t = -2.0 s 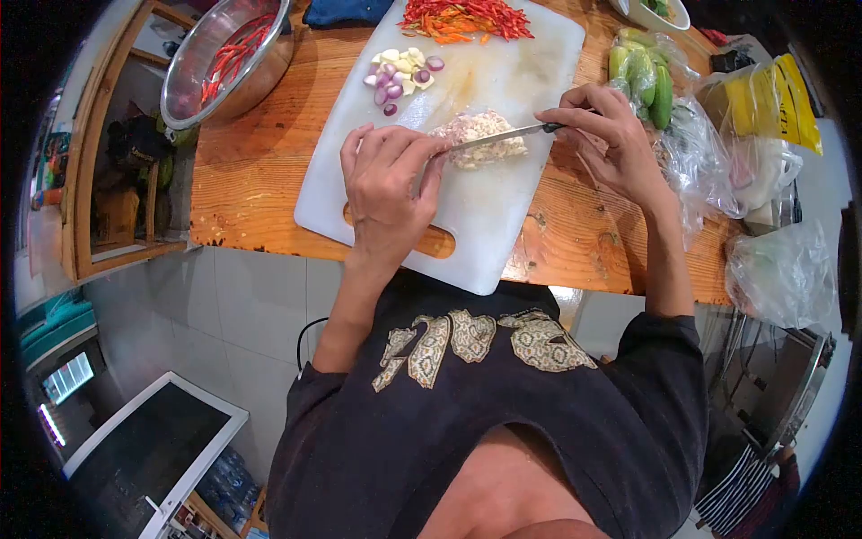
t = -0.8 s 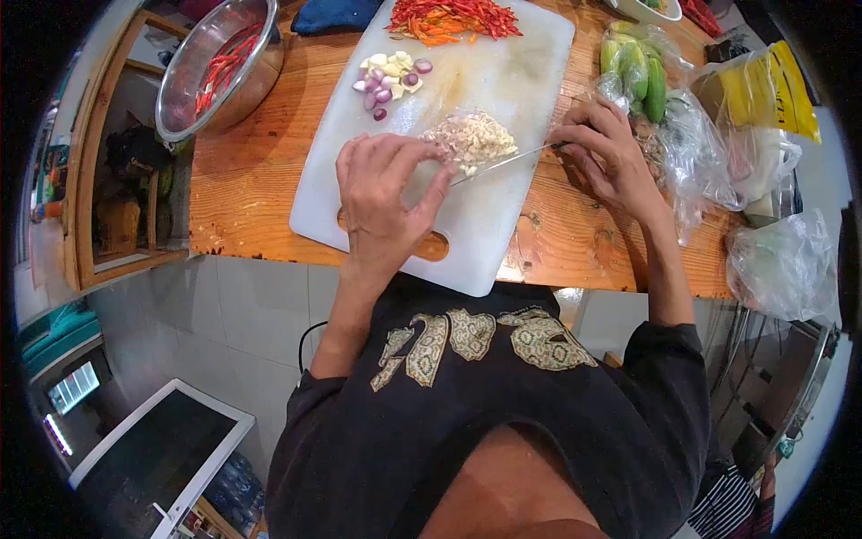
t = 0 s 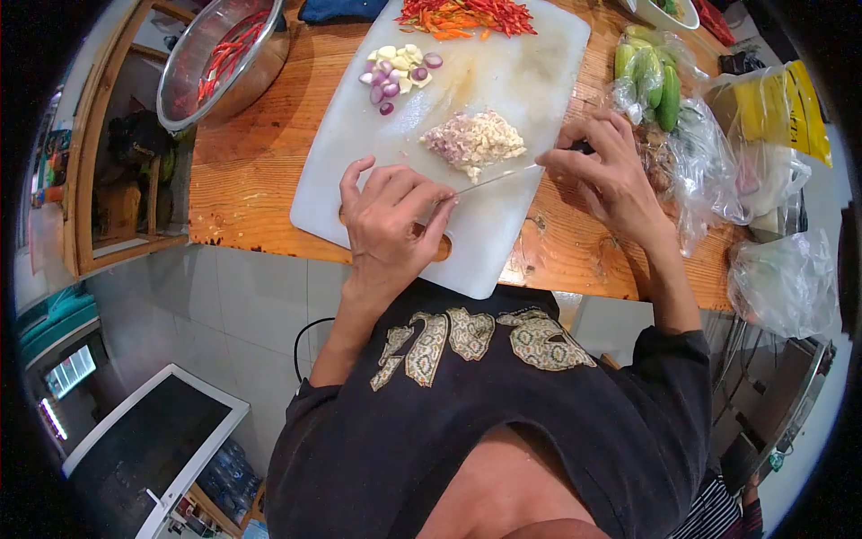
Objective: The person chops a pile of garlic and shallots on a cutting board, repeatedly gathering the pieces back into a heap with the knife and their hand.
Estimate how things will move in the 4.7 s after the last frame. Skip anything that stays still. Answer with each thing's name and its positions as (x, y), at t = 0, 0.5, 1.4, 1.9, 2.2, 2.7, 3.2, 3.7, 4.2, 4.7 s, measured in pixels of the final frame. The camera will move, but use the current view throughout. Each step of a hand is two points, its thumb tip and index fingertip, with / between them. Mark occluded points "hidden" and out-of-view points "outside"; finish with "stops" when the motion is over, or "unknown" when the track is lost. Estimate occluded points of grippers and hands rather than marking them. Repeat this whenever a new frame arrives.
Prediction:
black-handled kitchen knife: (515, 172) (519, 156) (507, 149) (499, 167) (499, 177) (490, 172) (495, 156) (490, 169) (475, 166) (478, 173)
left hand: (444, 202)/(446, 193) (446, 192)/(448, 183) (425, 181)/(429, 176) (416, 191)/(421, 185) (414, 205)/(419, 199) (399, 191)/(406, 187) (405, 170)/(410, 164) (399, 179)/(404, 174) (387, 169)/(390, 166) (387, 181)/(392, 178)
right hand: (570, 173)/(551, 154) (569, 153)/(553, 138) (558, 161)/(537, 140) (550, 174)/(528, 156) (548, 189)/(526, 171) (540, 190)/(516, 169) (547, 173)/(519, 152) (536, 190)/(513, 167) (523, 185)/(498, 166) (529, 197)/(502, 179)

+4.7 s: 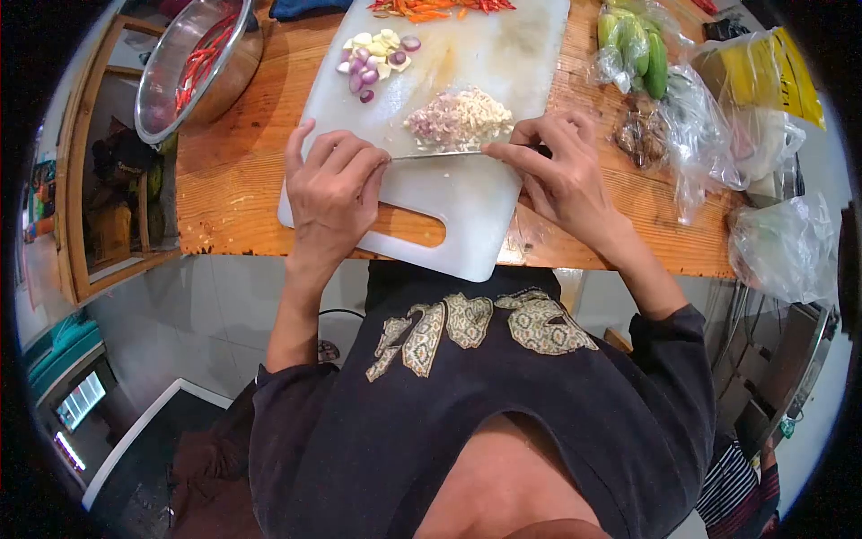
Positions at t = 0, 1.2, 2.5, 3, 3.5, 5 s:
black-handled kitchen knife: (466, 152) (496, 125) (485, 138) (490, 144) (480, 125) (420, 185)
left hand: (373, 170)/(377, 166) (405, 169)/(411, 163) (395, 170)/(399, 164) (397, 165)/(401, 159) (392, 150)/(396, 146) (328, 139)/(325, 131)
right hand: (521, 173)/(492, 157) (559, 132)/(525, 113) (539, 148)/(511, 132) (543, 149)/(516, 131) (535, 141)/(505, 122) (476, 216)/(445, 186)

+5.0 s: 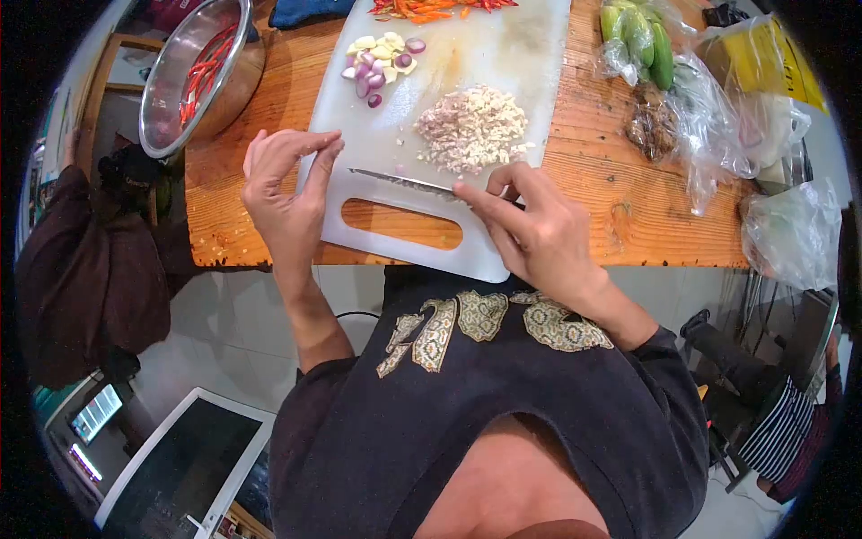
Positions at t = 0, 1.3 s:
black-handled kitchen knife: (434, 189) (501, 106)
left hand: (338, 146)/(335, 139) (409, 115)/(412, 99)
right hand: (491, 218)/(459, 189) (559, 129)/(530, 105)

